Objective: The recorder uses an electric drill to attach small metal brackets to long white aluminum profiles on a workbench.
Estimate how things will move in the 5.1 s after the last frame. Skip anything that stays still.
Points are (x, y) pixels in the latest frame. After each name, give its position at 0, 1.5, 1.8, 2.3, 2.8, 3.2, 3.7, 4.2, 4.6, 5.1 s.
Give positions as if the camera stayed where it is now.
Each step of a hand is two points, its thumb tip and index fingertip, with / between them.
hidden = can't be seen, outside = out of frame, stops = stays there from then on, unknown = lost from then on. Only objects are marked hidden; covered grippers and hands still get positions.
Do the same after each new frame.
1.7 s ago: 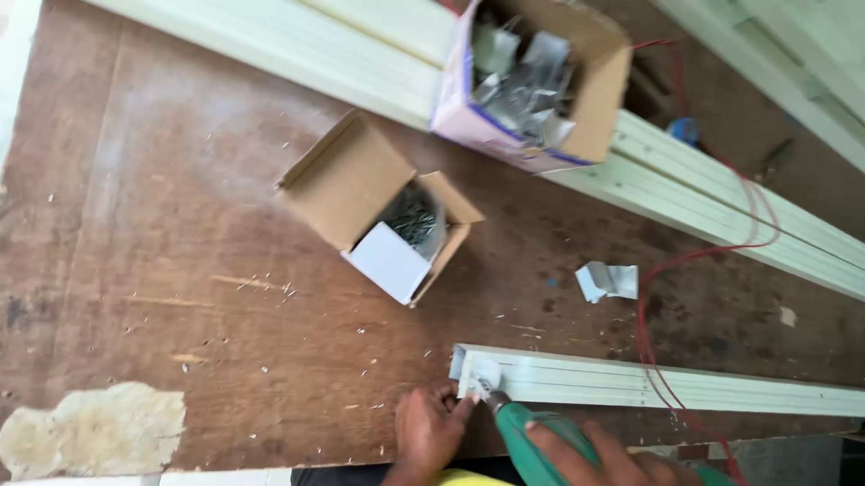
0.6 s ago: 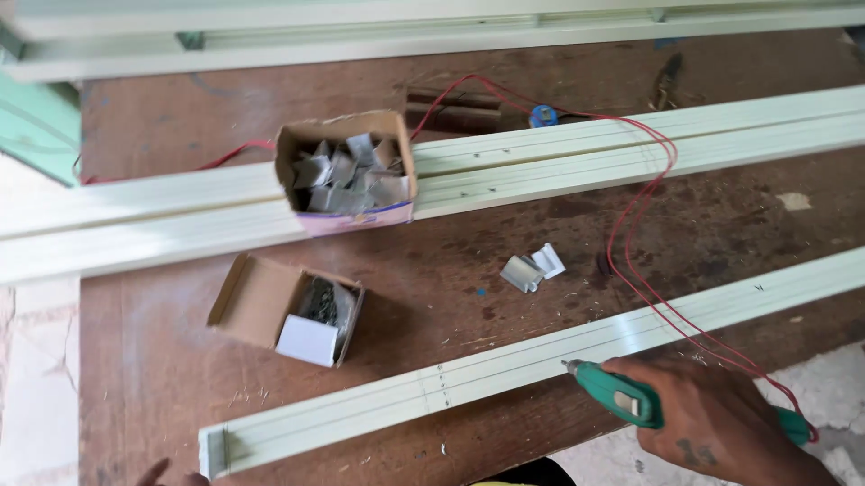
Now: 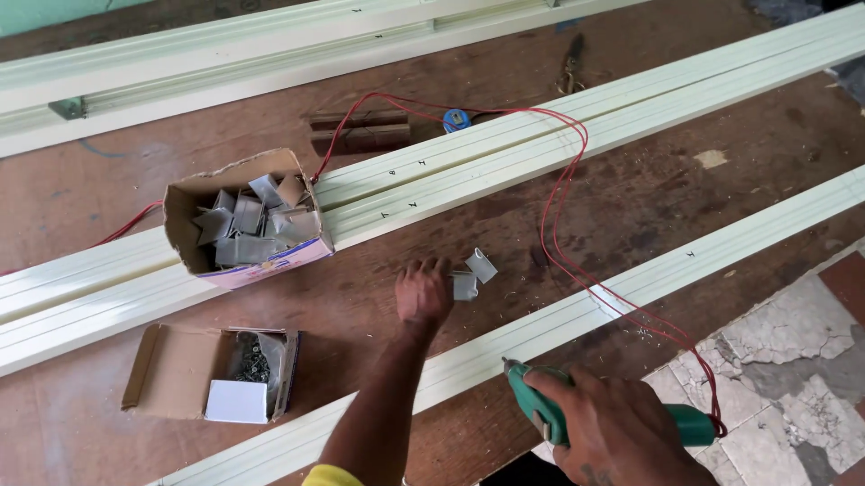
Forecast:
green electric drill: (547, 402) (547, 399) (540, 393) stops
small metal angle bracket: (443, 281) (365, 403) stops
small cardboard box of screws: (236, 374) (236, 374) (236, 374) (236, 374) (236, 374) (236, 374) (233, 383) (230, 382) (222, 384) (222, 384)
small metal screw: hidden hidden hidden hidden (237, 356) hidden hidden hidden (210, 136) (210, 136)
left hand: (448, 278)/(445, 265) (246, 366)/(252, 360) (232, 368)/(248, 364) (234, 366)/(239, 365) (217, 357)/(235, 356) (208, 284)/(215, 278) (239, 360)/(236, 366) (240, 373)/(215, 344) (223, 383)/(220, 377) (238, 379)/(242, 343)
right hand: (562, 456)/(537, 373) (572, 443)/(546, 367) (570, 437)/(544, 367) (569, 437)/(546, 362) stops

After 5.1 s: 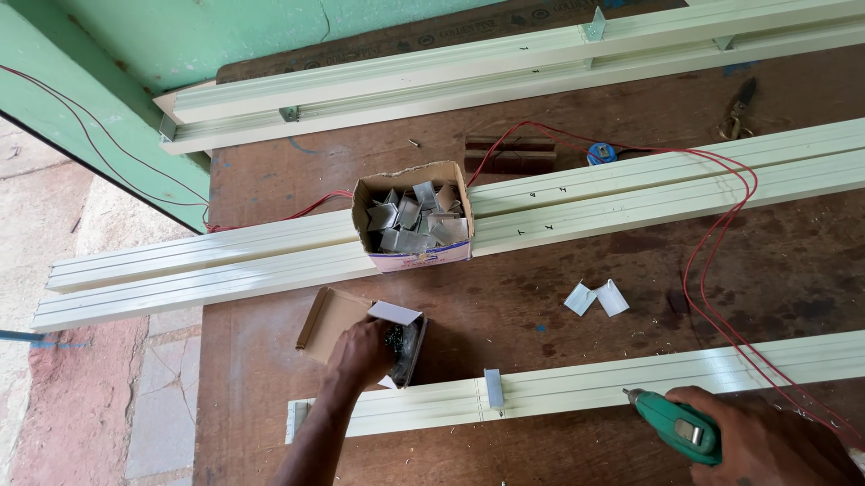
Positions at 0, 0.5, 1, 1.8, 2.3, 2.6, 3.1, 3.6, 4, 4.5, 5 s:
green electric drill: (679, 425) (680, 419) (681, 426) (677, 422) (629, 440) (598, 441) (591, 442) (591, 435) (592, 428) (587, 425) (643, 397)
small metal screw: hidden hidden hidden hidden (478, 349) (479, 347) (462, 325) (475, 343) (467, 340) (475, 344) (499, 291)
left hand: (388, 345)/(394, 317) (395, 326)/(398, 322) (393, 326)/(394, 328) (459, 326)/(458, 333) (468, 340)/(469, 334) (474, 343)/(472, 336) (474, 341)/(470, 333) (460, 331)/(459, 327) (450, 330)/(453, 328) (456, 332)/(450, 330) (489, 397)/(465, 330)
right hand: (704, 475)/(681, 399) (704, 467)/(679, 391) (709, 476)/(685, 399) (702, 471)/(682, 399) (660, 481)/(649, 411) (641, 471)/(624, 417) (632, 474)/(617, 417) (638, 468)/(620, 403) (640, 459)/(619, 395) (636, 459)/(612, 397) (646, 449)/(660, 368)

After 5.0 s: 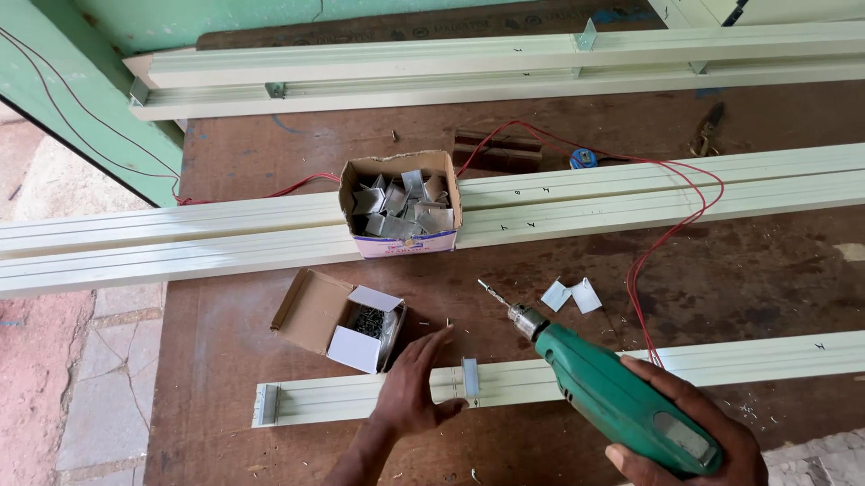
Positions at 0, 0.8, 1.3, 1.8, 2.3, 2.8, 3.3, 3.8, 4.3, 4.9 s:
green electric drill: (615, 394) (624, 400) (616, 403) (597, 408) (577, 408) (535, 413) (523, 405) (505, 386) (503, 390) (535, 414)
small metal angle bracket: (470, 378) (462, 390) (463, 391) (460, 390) (457, 390) stops
small metal screw: (484, 285) (488, 314) (482, 332) (474, 347) (465, 359) (458, 377) (452, 378) hidden hidden hidden
left hand: (463, 390)/(444, 322) (457, 416)/(452, 365) (461, 422)/(456, 367) (463, 421)/(457, 364) (463, 421)/(458, 364) (466, 421)/(459, 363) (464, 419)/(460, 366) (472, 424)/(465, 368) (471, 426)/(465, 371) (466, 421)/(460, 365)
right hand: (615, 444)/(632, 368) (635, 442)/(633, 364) (633, 447)/(625, 364) (610, 449)/(607, 373) (591, 450)/(582, 377) (548, 455)/(534, 383) (539, 446)/(518, 377) (538, 419)/(488, 363) (539, 430)/(487, 372) (564, 461)/(532, 385)

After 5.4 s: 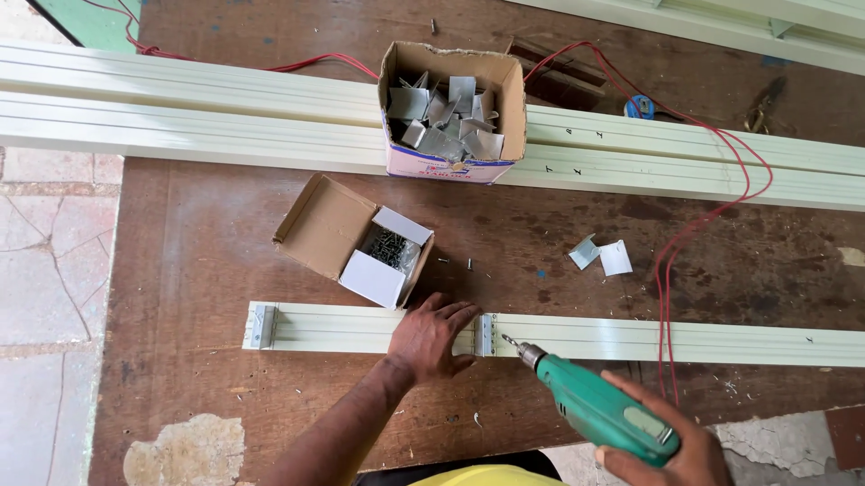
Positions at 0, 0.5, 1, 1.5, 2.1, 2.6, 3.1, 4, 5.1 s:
green electric drill: (601, 409) (563, 429) (581, 417) (569, 428) (574, 424) (596, 433) (567, 427) (553, 381) (548, 378)
small metal screw: (469, 263) (469, 263) hidden hidden (477, 312) (488, 318) (497, 348) hidden hidden
left hand: (472, 364)/(475, 306) (470, 362)/(472, 303) (467, 291)/(466, 271) (471, 258)/(469, 249) (461, 297)/(474, 306) (482, 319)/(486, 321) (500, 363)/(474, 304) (477, 362)/(475, 313) (480, 365)/(474, 314)
right hand: (608, 456)/(616, 381) (554, 465)/(571, 398) (575, 458)/(593, 398) (569, 466)/(583, 404) (570, 470)/(593, 394) (591, 472)/(614, 398) (565, 470)/(573, 389) (562, 427)/(540, 358) (569, 422)/(524, 347)

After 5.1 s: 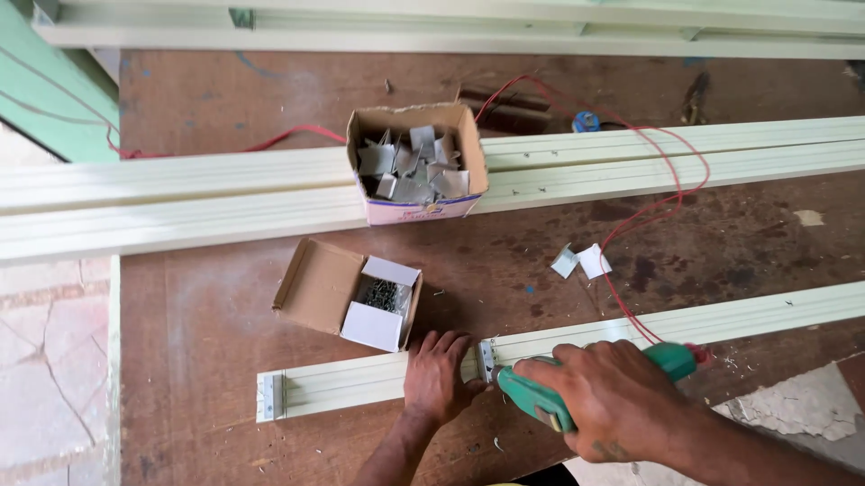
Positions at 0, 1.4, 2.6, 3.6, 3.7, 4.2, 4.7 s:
green electric drill: (547, 392) (593, 439) (572, 437) (571, 428) (570, 426) (556, 426) (561, 456)
left hand: (485, 389)/(471, 339) (466, 329)/(472, 321) (468, 320)/(483, 330) (515, 375)/(471, 331) (515, 375)/(470, 332) (486, 386)/(478, 334) (485, 387)/(476, 343)
right hand: (575, 432)/(520, 366) (606, 473)/(614, 404) (627, 485)/(612, 428) (577, 474)/(575, 394) (582, 473)/(574, 394) (581, 464)/(559, 419) (579, 472)/(591, 453)

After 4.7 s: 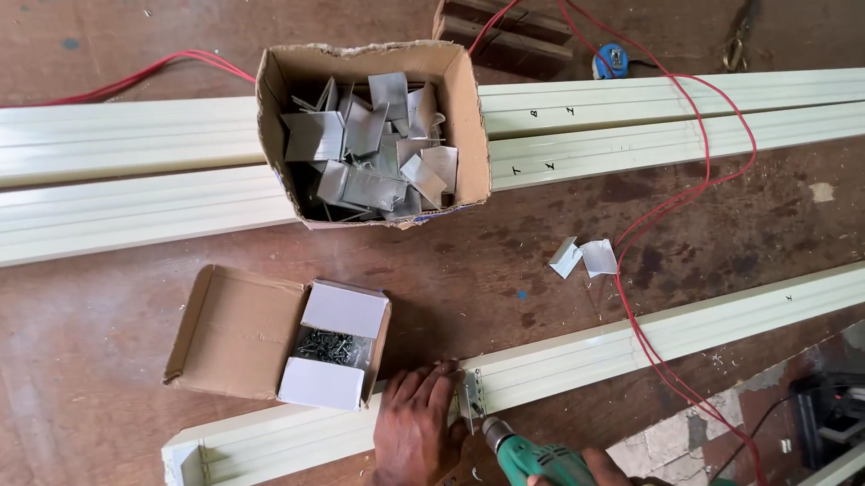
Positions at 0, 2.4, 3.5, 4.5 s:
green electric drill: (534, 459) outside (803, 374) hidden
long white aluminum profile: (554, 364) (627, 362) (574, 374) (574, 374)
small metal angle bracket: (565, 257) (565, 257) (532, 281) hidden
small cardboard box of screws: (311, 343) (311, 343) (311, 343) (306, 320)
left hand: (458, 424)/(448, 373) (360, 421)/(359, 404) (539, 295)/(534, 283) (329, 341)/(322, 336)
right hand: (553, 479)/(565, 453) outside (835, 417)/(790, 351) unknown

